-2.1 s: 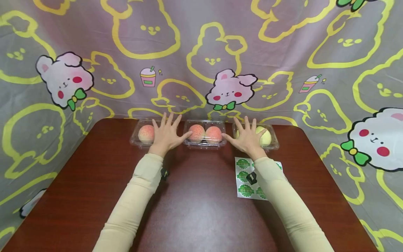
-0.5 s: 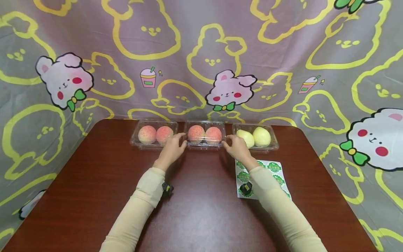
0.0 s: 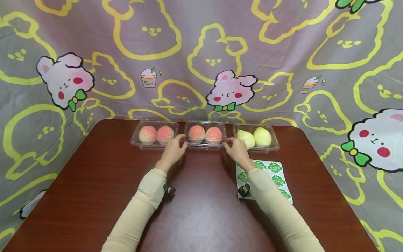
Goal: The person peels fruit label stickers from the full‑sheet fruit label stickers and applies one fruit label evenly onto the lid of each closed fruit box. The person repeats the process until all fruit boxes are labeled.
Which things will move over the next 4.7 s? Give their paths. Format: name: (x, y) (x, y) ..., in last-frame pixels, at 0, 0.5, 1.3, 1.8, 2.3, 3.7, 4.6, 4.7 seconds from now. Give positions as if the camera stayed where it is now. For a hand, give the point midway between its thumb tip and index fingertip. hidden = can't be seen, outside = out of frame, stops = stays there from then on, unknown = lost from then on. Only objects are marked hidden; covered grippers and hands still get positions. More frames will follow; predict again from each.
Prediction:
clear plastic box of two peaches: (205, 134) (205, 134) (206, 137) (206, 140) (206, 142) (206, 146) (206, 149) (206, 150)
left hand: (185, 139) (187, 139) (186, 142) (184, 143) (182, 144) (182, 150) stops
right hand: (225, 142) (226, 143) (226, 144) (228, 147) (228, 149) (228, 154) stops

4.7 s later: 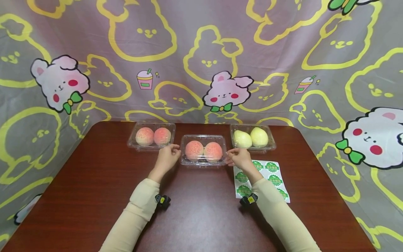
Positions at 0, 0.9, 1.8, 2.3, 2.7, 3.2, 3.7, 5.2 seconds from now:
clear plastic box of two peaches: (203, 150) (203, 152) (203, 156) (203, 158) (203, 160) (203, 163) stops
left hand: (179, 149) (180, 151) (179, 157) (178, 158) (179, 161) (178, 163) (177, 163) (176, 155)
right hand: (227, 154) (226, 156) (226, 160) (227, 162) (227, 164) (228, 168) (228, 168) (268, 160)

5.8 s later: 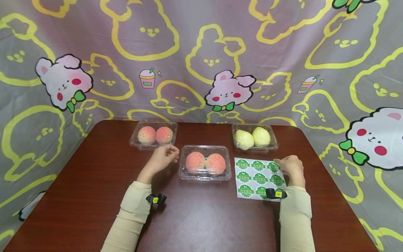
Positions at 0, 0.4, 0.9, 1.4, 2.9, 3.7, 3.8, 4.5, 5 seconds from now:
white sheet of green fruit labels: (261, 179) (259, 179) (257, 180) (256, 176) (258, 166) (261, 151) (261, 147) (252, 143) (241, 143)
round green fruit label sticker: (242, 164) (242, 164) (240, 165) (238, 162) (238, 152) (242, 137) (243, 134) (234, 129) (223, 129)
left hand: (177, 153) (177, 153) (177, 152) (176, 152) (180, 152) (186, 147) (188, 147) (194, 148) (197, 145)
right hand: (278, 165) (280, 166) (277, 169) (276, 162) (279, 148) (288, 138) (289, 137) (282, 134) (271, 134)

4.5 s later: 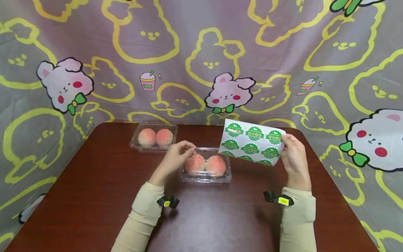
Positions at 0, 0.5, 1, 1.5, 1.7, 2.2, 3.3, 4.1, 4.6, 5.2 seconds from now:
white sheet of green fruit labels: (251, 145) (241, 145) (231, 149) (228, 150) (226, 148) (227, 148) (220, 151) stops
round green fruit label sticker: (234, 130) (223, 131) (212, 135) (209, 136) (207, 134) (207, 134) (199, 142) stops
left hand: (194, 150) (197, 146) (201, 147) (199, 149) (198, 148) (197, 146) (193, 138) stops
right hand: (281, 135) (271, 135) (260, 137) (252, 137) (247, 139) (247, 139) (239, 142) stops

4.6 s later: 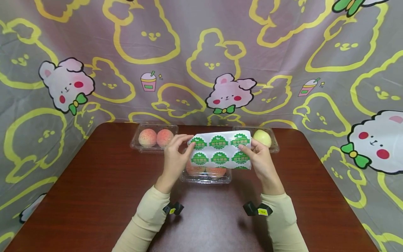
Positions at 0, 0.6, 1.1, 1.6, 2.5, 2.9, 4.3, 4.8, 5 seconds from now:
white sheet of green fruit labels: (220, 152) (220, 152) (221, 153) (225, 155) (228, 159) (229, 159) (231, 154) stops
round green fruit label sticker: (198, 143) (199, 145) (199, 146) (203, 148) (205, 149) (206, 149) (206, 148) (205, 143) (203, 142)
left hand: (194, 139) (193, 140) (194, 142) (197, 145) (199, 147) (200, 148) (199, 147) (197, 144) (195, 144)
right hand: (238, 144) (238, 145) (240, 143) (244, 142) (246, 142) (246, 141) (252, 139) stops

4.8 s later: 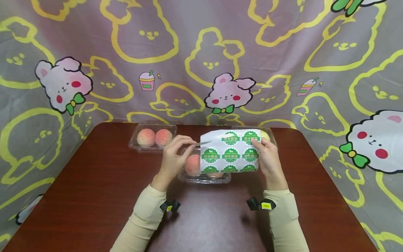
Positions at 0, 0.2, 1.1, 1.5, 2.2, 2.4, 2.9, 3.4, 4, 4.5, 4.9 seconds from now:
white sheet of green fruit labels: (230, 153) (231, 152) (252, 154) (261, 155) (266, 160) (266, 163) (262, 172) (259, 176) stops
right hand: (251, 139) (251, 139) (272, 142) (283, 144) (287, 149) (285, 152) (277, 160) (274, 165) (279, 166) (280, 164) (271, 161)

